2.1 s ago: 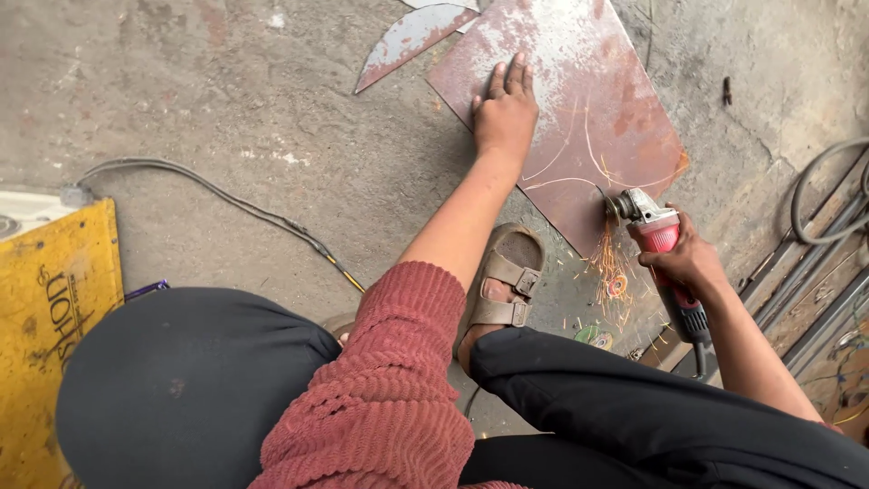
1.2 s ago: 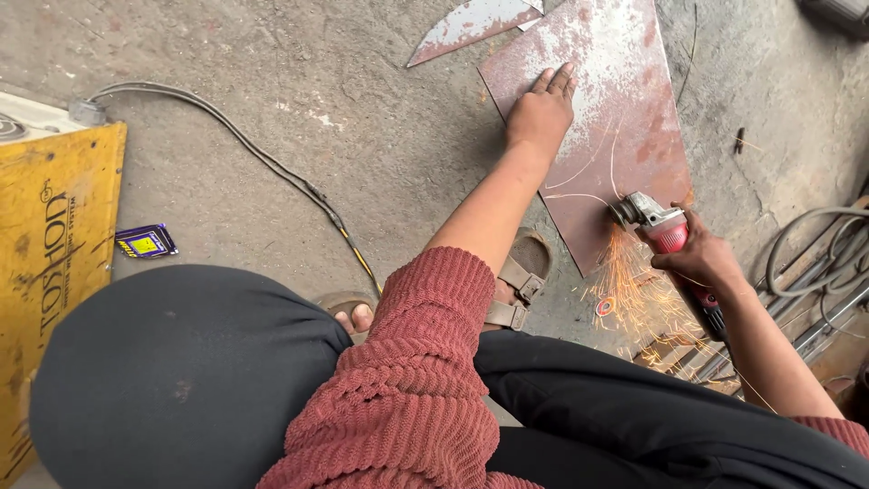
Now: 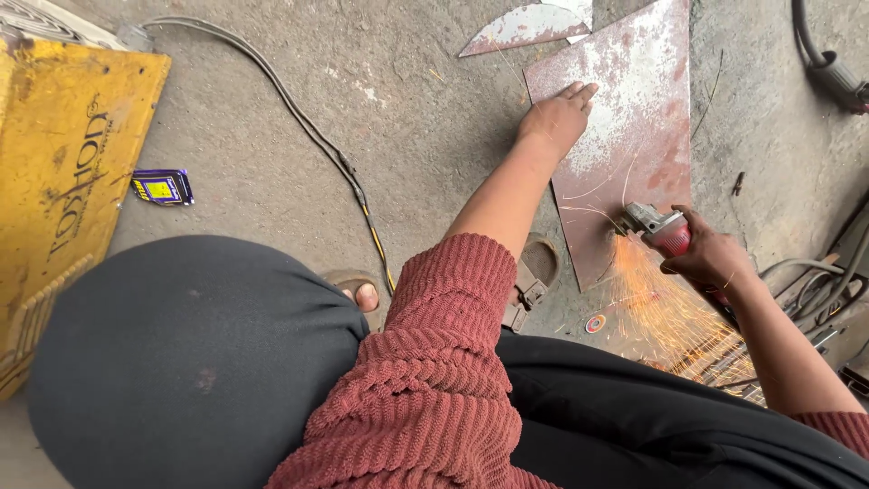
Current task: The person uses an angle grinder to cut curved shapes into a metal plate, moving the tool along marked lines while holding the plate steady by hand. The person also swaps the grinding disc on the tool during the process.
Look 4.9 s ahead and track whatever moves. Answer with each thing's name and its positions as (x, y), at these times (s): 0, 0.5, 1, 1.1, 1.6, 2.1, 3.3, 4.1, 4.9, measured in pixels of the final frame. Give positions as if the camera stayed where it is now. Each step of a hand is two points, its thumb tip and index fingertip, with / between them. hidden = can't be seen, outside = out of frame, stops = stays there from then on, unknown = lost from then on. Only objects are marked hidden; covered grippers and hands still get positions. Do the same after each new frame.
red and black angle grinder: (676, 247) (706, 280) (667, 361) (654, 368) (599, 384) (594, 386) (605, 363) (638, 283) (638, 286)
rusty rectangular metal plate: (618, 136) (610, 142) (598, 130) (598, 128) (583, 118) (610, 141) (630, 167) (624, 145) (622, 144)
left hand: (551, 110)/(586, 98) (559, 119)/(568, 104) (513, 76)/(539, 26) (521, 87)/(547, 13) (547, 46)/outside (606, 11)/(595, 6) (525, 199)/(520, 179) (547, 186)/(564, 174) (544, 190)/(559, 179)
right hand: (664, 273)/(679, 205) (684, 293)/(723, 236) (661, 348)/(677, 332) (647, 357)/(663, 342) (596, 373)/(613, 360) (594, 374)/(608, 361) (603, 355)/(622, 332) (631, 276)/(674, 243) (629, 281)/(667, 243)

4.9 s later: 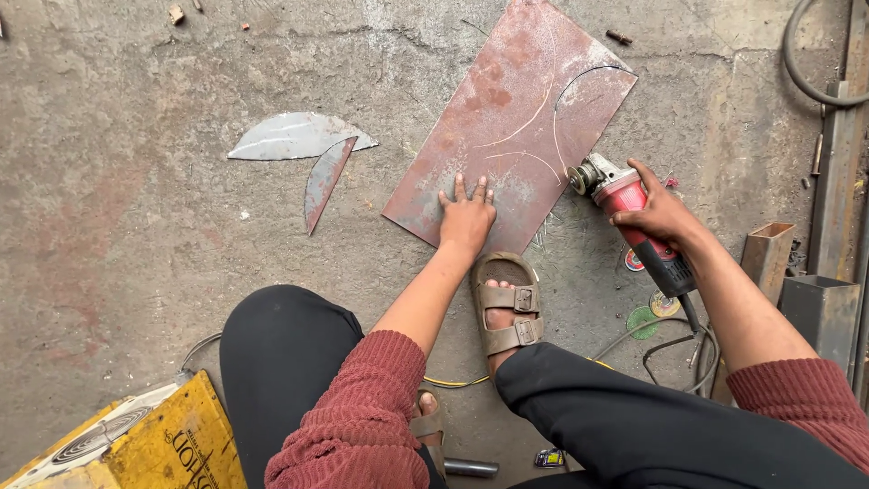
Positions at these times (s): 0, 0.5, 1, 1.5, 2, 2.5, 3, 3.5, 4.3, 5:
red and black angle grinder: (631, 217) (632, 219) (628, 216) (625, 209) (624, 209) (625, 209) (624, 201) (619, 197) (620, 186) (621, 182)
right hand: (614, 222)/(631, 159) (613, 223)/(628, 158) (611, 224)/(632, 161) (607, 214)/(632, 150) (608, 213)/(635, 151) (608, 214)/(636, 152) (607, 205)/(638, 145) (601, 200)/(632, 138) (600, 188)/(631, 128) (602, 182)/(632, 126)

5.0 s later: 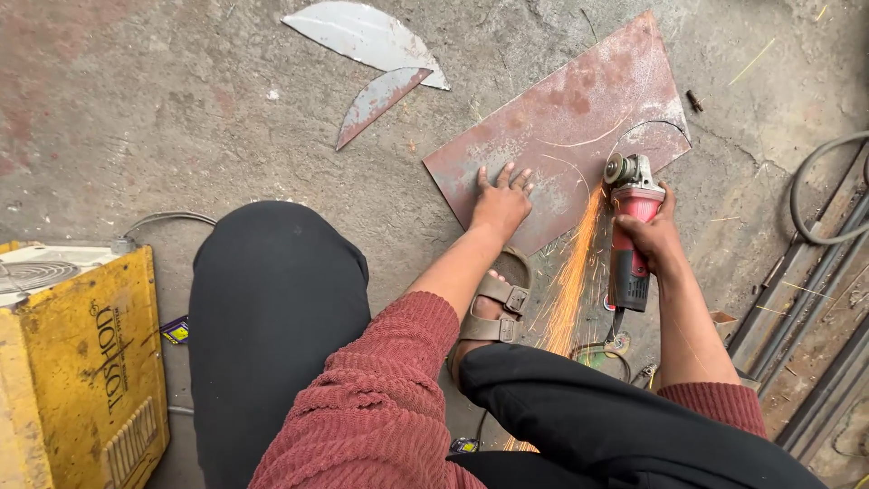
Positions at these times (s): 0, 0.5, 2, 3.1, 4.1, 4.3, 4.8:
red and black angle grinder: (633, 227) (632, 226) (642, 253) (633, 254) (631, 217) stops
right hand: (619, 220)/(662, 182) (621, 219)/(666, 184) (624, 252)/(662, 202) (618, 257)/(662, 211) (616, 209)/(665, 174) stops

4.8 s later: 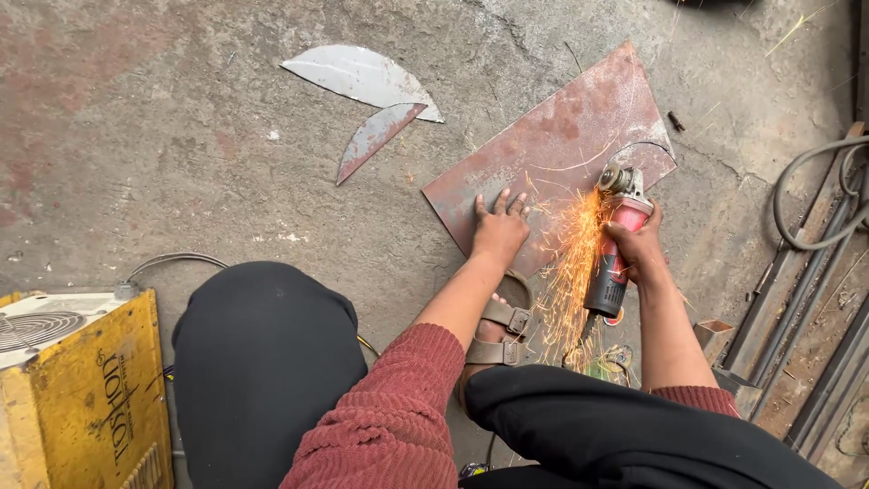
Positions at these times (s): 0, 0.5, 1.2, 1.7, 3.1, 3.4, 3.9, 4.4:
red and black angle grinder: (619, 235) (618, 232) (619, 229) (619, 225) (623, 251) (617, 245) (611, 220) (631, 295)
right hand: (607, 228)/(649, 199) (607, 221)/(652, 199) (607, 218)/(654, 199) (609, 211)/(652, 195) (607, 248)/(650, 207) (602, 237)/(646, 203) (602, 206)/(641, 192) (618, 289)/(638, 264)

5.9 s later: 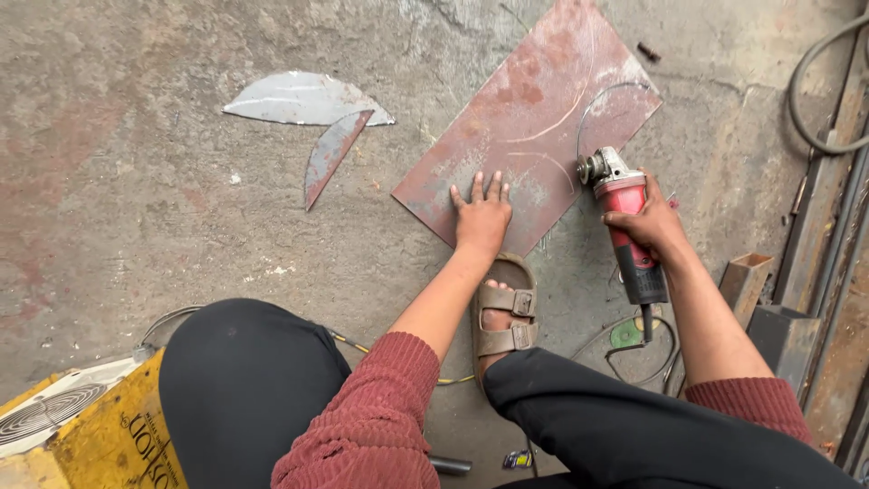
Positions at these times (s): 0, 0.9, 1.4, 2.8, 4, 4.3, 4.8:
red and black angle grinder: (626, 221) (609, 159) (667, 266) (686, 311) (622, 310) (610, 308) (602, 299)
rusty rectangular metal plate: (530, 136) (530, 135) (535, 133) (564, 140) (546, 164) (543, 167) (539, 164)
left hand: (495, 210)/(504, 185) (497, 204)/(506, 181) (485, 173)/(483, 164) (481, 122)/(467, 129) (488, 212)/(464, 142) (487, 213)/(458, 146) (489, 215)/(460, 149)
right hand: (608, 222)/(648, 169) (599, 142)/(618, 125) (654, 256)/(672, 235) (675, 298)/(691, 281) (607, 307)/(623, 270) (594, 306)/(609, 273) (585, 299)/(603, 269)

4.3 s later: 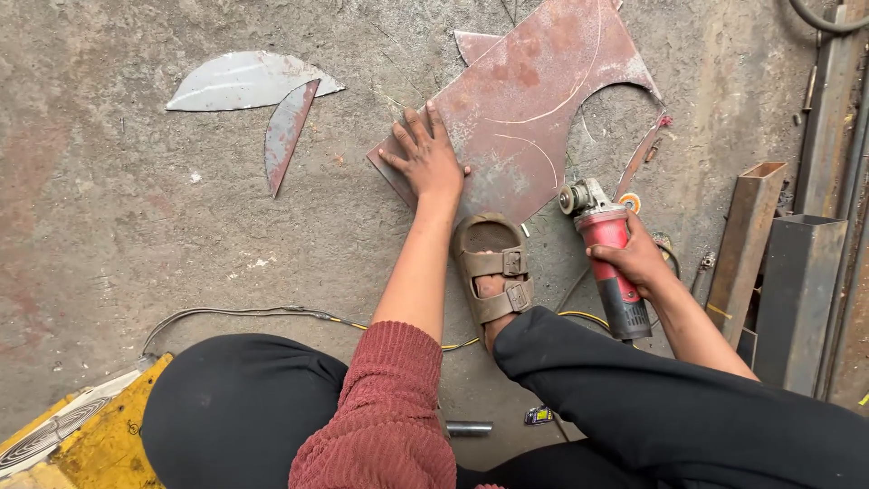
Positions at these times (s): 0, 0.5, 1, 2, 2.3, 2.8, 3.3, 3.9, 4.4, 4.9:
red and black angle grinder: (608, 253) (599, 245) (595, 235) (601, 232) (604, 230) (609, 224) (614, 215) (615, 211) (616, 205) (623, 221)
left hand: (468, 170)/(425, 103) (470, 173)/(428, 106) (467, 163)/(432, 111) (472, 160)/(437, 112) (472, 160)/(438, 111) (472, 160)/(438, 112) (473, 158)/(438, 109) (474, 155)/(437, 109) (473, 153)/(437, 106) (469, 149)/(439, 109)
right hand: (590, 252)/(605, 216) (580, 247)/(598, 212) (580, 239)/(601, 207) (583, 239)/(612, 200) (586, 237)/(614, 198) (592, 231)/(622, 187) (595, 223)/(618, 174) (597, 220)/(624, 166) (598, 215)/(624, 164) (603, 230)/(618, 194)

